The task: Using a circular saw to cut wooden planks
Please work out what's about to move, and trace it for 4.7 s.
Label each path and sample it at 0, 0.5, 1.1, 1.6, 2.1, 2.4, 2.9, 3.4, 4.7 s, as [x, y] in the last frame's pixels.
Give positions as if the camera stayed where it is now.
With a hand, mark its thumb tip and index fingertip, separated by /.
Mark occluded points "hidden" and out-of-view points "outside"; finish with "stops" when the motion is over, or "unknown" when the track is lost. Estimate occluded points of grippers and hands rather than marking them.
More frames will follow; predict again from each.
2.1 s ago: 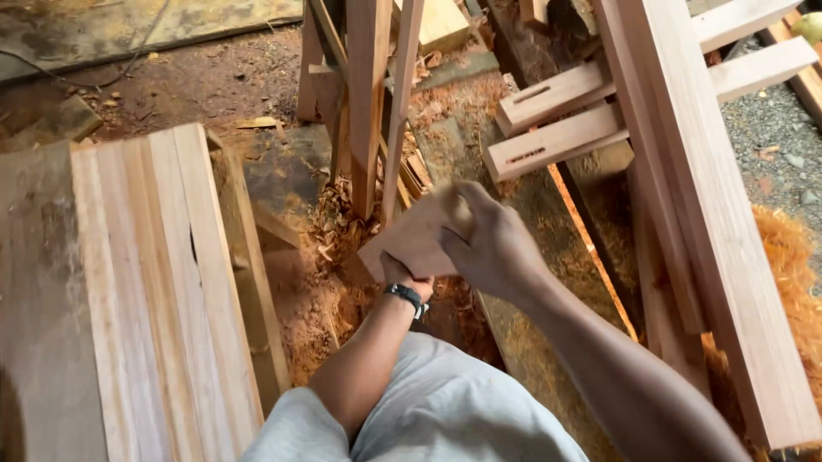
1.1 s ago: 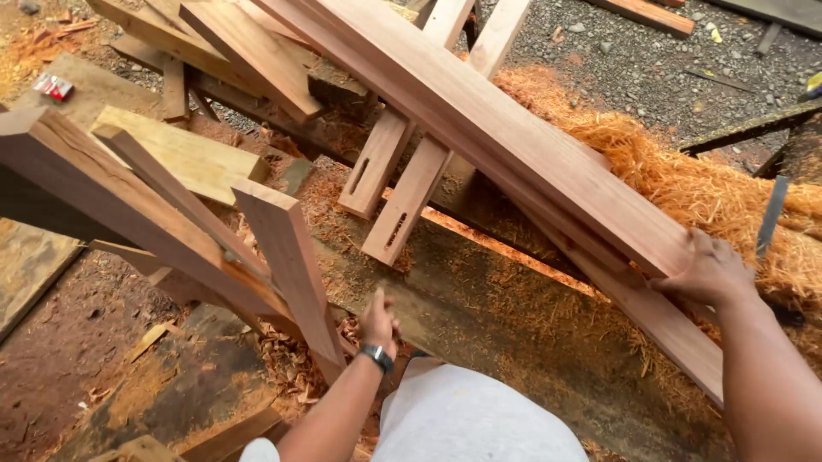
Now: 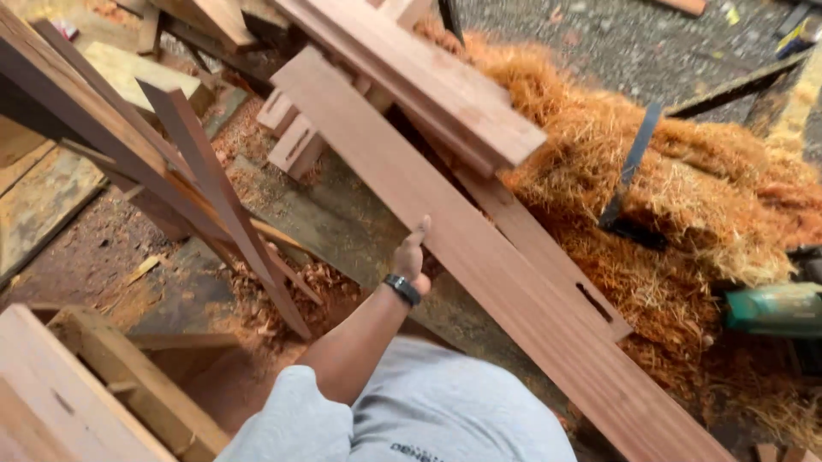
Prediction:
long wooden plank: [495, 276] [485, 337] [466, 293] [483, 303] [550, 351] [557, 355] [556, 351] [520, 324] [523, 339]
green circular saw: [781, 309] [781, 309] [781, 309] [781, 309] [781, 309] [781, 309] [781, 309] outside outside
left hand: [431, 211]/[428, 226] [410, 279]/[403, 288] [395, 262]/[384, 309] [566, 326]/[554, 317] outside/[718, 424] outside/[726, 420] [650, 459]/[708, 408] [670, 461]/[687, 398] [544, 314]/[514, 311]

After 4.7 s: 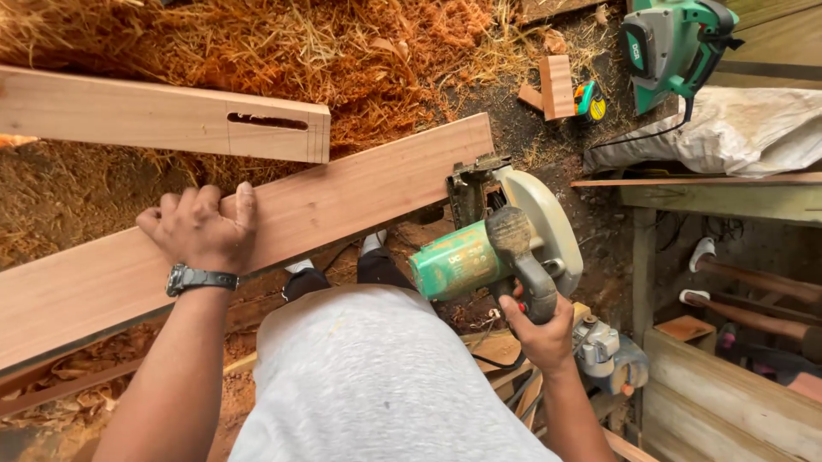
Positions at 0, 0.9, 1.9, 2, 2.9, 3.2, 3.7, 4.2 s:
green circular saw: [503, 244] [512, 240] [514, 244] [512, 244] [510, 233] [510, 231] [511, 225] [509, 217]
right hand: [505, 299]/[514, 298] [511, 293]/[519, 296] [516, 295]/[525, 298] [515, 295]/[523, 294] [510, 285]/[516, 288] [511, 284]/[520, 284] [510, 278]/[518, 279] [506, 269]/[515, 270]

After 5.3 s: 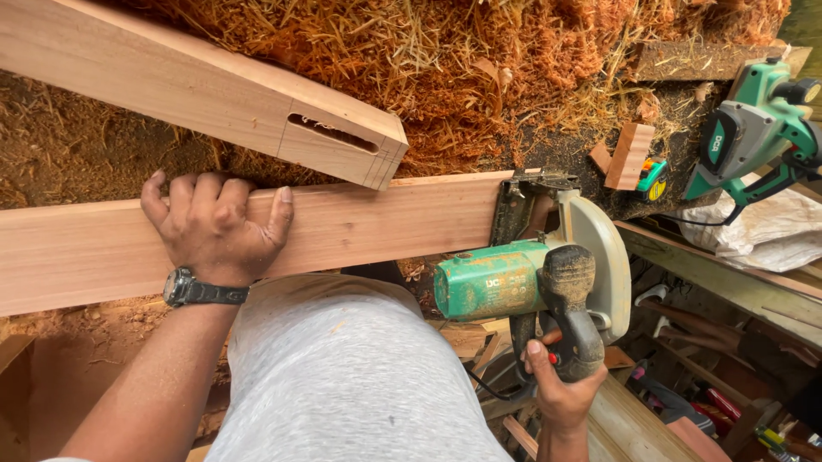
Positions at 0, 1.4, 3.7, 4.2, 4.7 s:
long wooden plank: [289, 234] [287, 233] [180, 292] [379, 428] outside
green circular saw: [546, 276] [555, 254] hidden hidden [567, 272]
left hand: [284, 188]/[245, 201] [284, 186]/[244, 201] [227, 278]/[178, 247] [414, 440]/[363, 362] unknown
right hand: [534, 340]/[542, 344] [544, 321]/[555, 323] unknown

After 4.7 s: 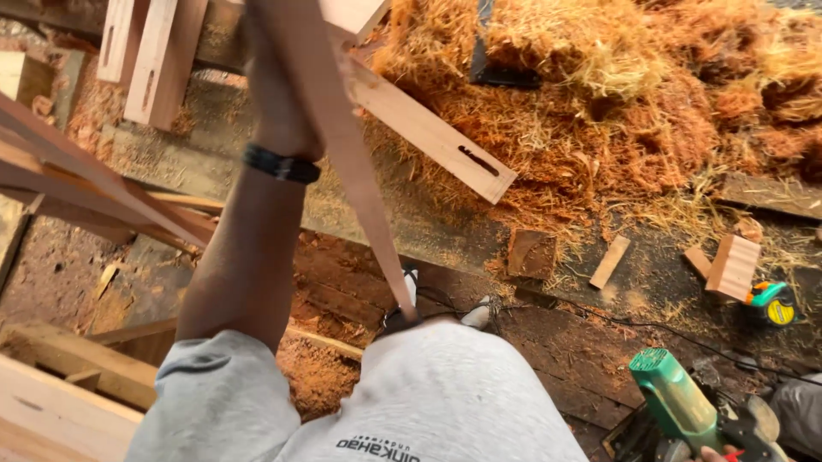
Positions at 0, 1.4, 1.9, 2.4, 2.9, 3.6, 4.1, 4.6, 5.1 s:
long wooden plank: [340, 128] [385, 211] [399, 205] [434, 198] [471, 179] [513, 247] [527, 219] [527, 219] [442, 199]
green circular saw: [694, 417] [651, 390] [659, 380] [585, 338] [644, 436] outside outside outside [652, 403]
thin wooden offcut: [609, 262] [609, 262] [609, 262] [609, 262] [609, 262] [609, 262] [612, 263] [713, 255] [705, 252]
left hand: [252, 11]/[326, 31] [292, 188]/[299, 206] [379, 174]/[367, 193] [451, 186]/[423, 199] [557, 304]/[596, 243] [545, 321]/[600, 260] [668, 244]/[638, 220] [764, 257]/[744, 192] [461, 266]/[476, 199]
right hand: [714, 434]/[727, 428] [660, 393]/[669, 400] [643, 430]/[652, 424] [565, 383]/[575, 389] outside outside outside outside [630, 451]/[644, 445]

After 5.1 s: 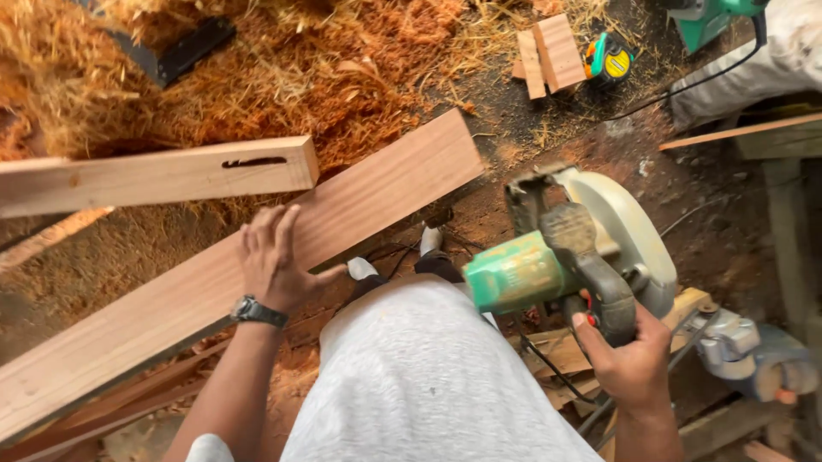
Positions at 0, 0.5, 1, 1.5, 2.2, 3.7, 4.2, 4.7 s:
long wooden plank: [231, 280] [197, 275] [159, 267] [154, 259] [156, 257] [151, 255] stops
green circular saw: [572, 257] [460, 260] [464, 253] [451, 249] [452, 247] [442, 233] [436, 223] [436, 216]
left hand: [343, 271]/[295, 208] [319, 272]/[272, 204] [313, 271]/[268, 202] [310, 267]/[264, 203] stops
right hand: [580, 315]/[588, 297] [470, 323]/[477, 309] [476, 321]/[483, 316] [460, 312]/[466, 310] [460, 309]/[468, 306] [448, 296]/[456, 295] [441, 288]/[449, 286] [444, 280]/[452, 278]

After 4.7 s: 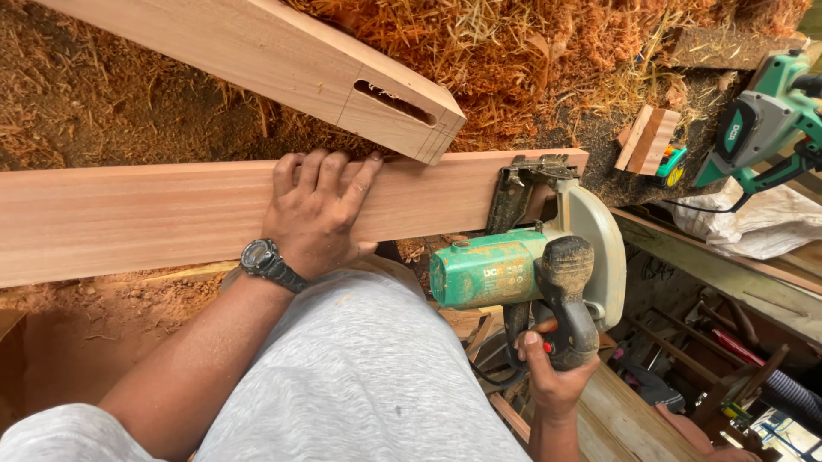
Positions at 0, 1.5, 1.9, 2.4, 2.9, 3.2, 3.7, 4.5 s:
long wooden plank: [263, 212] [252, 209] [257, 209] [258, 203] [254, 203] [248, 202] [263, 218] [350, 245]
green circular saw: [542, 263] [553, 239] [554, 233] [558, 226] [562, 214] [565, 197] [635, 239] [551, 330]
left hand: [373, 246]/[373, 158] [377, 244]/[374, 155] [374, 244]/[374, 155] [376, 236]/[375, 154] [372, 239]/[373, 153] [377, 231]/[374, 153] [405, 261]/[390, 160] [580, 219]/[626, 155]
right hand: [531, 331]/[538, 331] [539, 314]/[558, 305] [542, 308]/[555, 303] [545, 302]/[561, 295] [547, 291]/[560, 287] [553, 278]/[573, 261] [609, 321]/[658, 342] [552, 331]/[554, 327]

